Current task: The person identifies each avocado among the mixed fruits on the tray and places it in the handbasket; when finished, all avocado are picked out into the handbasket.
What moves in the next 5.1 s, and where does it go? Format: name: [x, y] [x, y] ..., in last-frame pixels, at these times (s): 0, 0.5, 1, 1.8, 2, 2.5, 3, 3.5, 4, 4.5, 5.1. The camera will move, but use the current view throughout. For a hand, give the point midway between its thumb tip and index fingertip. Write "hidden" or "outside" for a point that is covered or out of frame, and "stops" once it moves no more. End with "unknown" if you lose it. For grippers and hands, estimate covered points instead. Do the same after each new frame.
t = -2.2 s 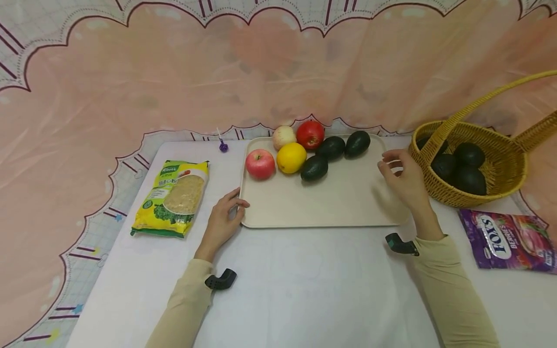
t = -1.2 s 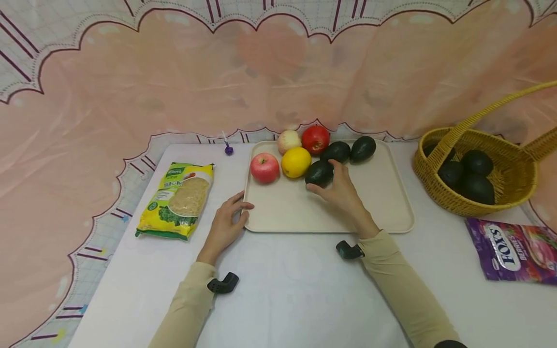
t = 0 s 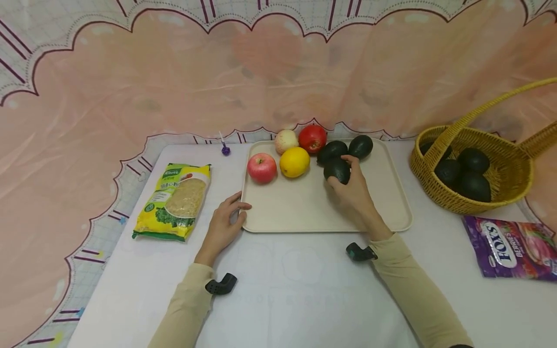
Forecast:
dark green avocado: [337, 171] [352, 167] [371, 169] [404, 177] [416, 179] [449, 179] [477, 171] [491, 168] [504, 167] stops
right hand: [329, 167] [347, 162] [366, 164] [399, 174] [411, 176] [445, 177] [477, 169] [488, 165] [500, 162] stops

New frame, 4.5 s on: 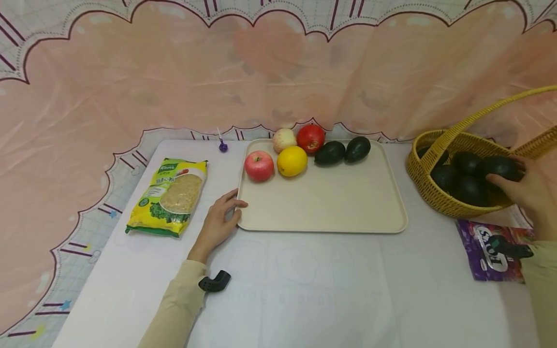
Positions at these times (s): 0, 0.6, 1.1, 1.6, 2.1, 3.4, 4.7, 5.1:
dark green avocado: [500, 170] [497, 169] [491, 169] [485, 170] [486, 171] [484, 177] stops
right hand: [498, 165] [495, 164] [490, 164] [477, 168] [481, 161] [461, 161] [391, 166] [377, 157]

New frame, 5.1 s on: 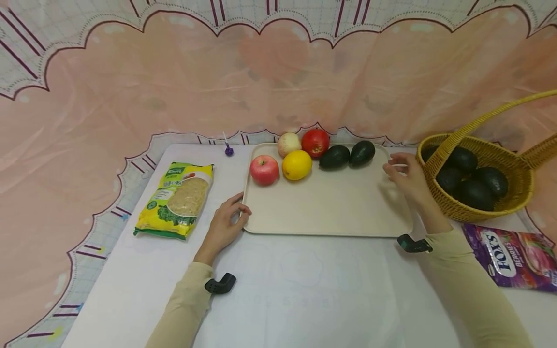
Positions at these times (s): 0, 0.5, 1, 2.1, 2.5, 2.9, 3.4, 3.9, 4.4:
dark green avocado: [362, 154] [362, 154] [362, 154] [372, 152] [376, 154] [383, 155] [396, 159] [419, 153] [464, 147]
right hand: [381, 161] [371, 155] [363, 149] [370, 145] [373, 146] [379, 149] [396, 153] [419, 148] [466, 143]

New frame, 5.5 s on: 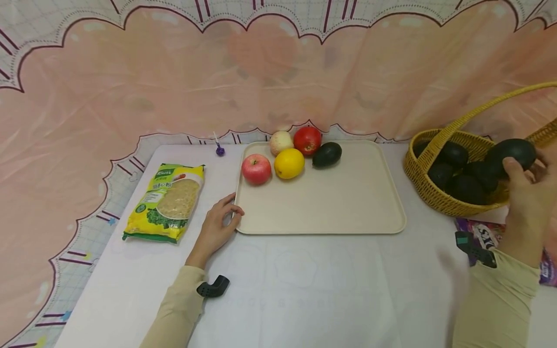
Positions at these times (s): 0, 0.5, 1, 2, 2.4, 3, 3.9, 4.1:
dark green avocado: [510, 159] [504, 172] [500, 179] [482, 159] [481, 160] [472, 161] [452, 179] [454, 182]
right hand: [511, 154] [504, 168] [500, 172] [481, 149] [480, 151] [464, 149] [455, 172] [457, 177]

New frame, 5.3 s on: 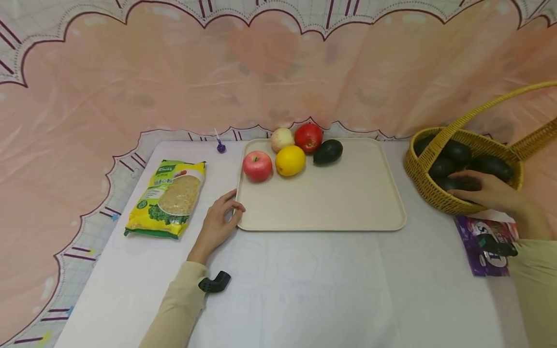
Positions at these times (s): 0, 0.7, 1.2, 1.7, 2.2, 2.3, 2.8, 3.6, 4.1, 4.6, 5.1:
dark green avocado: [328, 153] [328, 153] [328, 153] [328, 153] [328, 153] [328, 153] [328, 153] [330, 154] [341, 152] [350, 155] [359, 160]
right hand: [442, 184] [443, 183] [420, 182] [384, 175] [358, 163] [355, 159] [340, 149] [330, 147] [339, 143] [344, 144] [354, 149]

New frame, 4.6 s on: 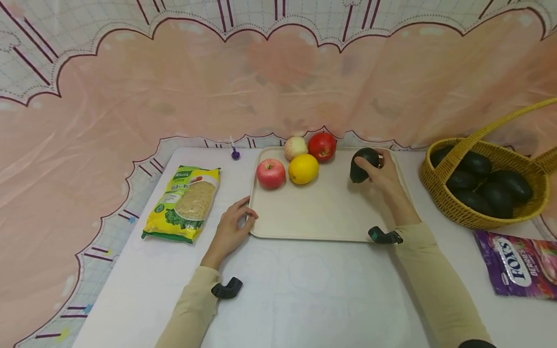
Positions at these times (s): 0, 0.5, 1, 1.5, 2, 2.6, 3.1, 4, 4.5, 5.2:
dark green avocado: [364, 164] [374, 170] [383, 175] [395, 176] [409, 175] [435, 173] [457, 175] [497, 174] [490, 177] [480, 169]
right hand: [359, 154] [368, 159] [377, 165] [387, 165] [403, 163] [430, 162] [456, 165] [501, 165] [494, 164] [483, 163]

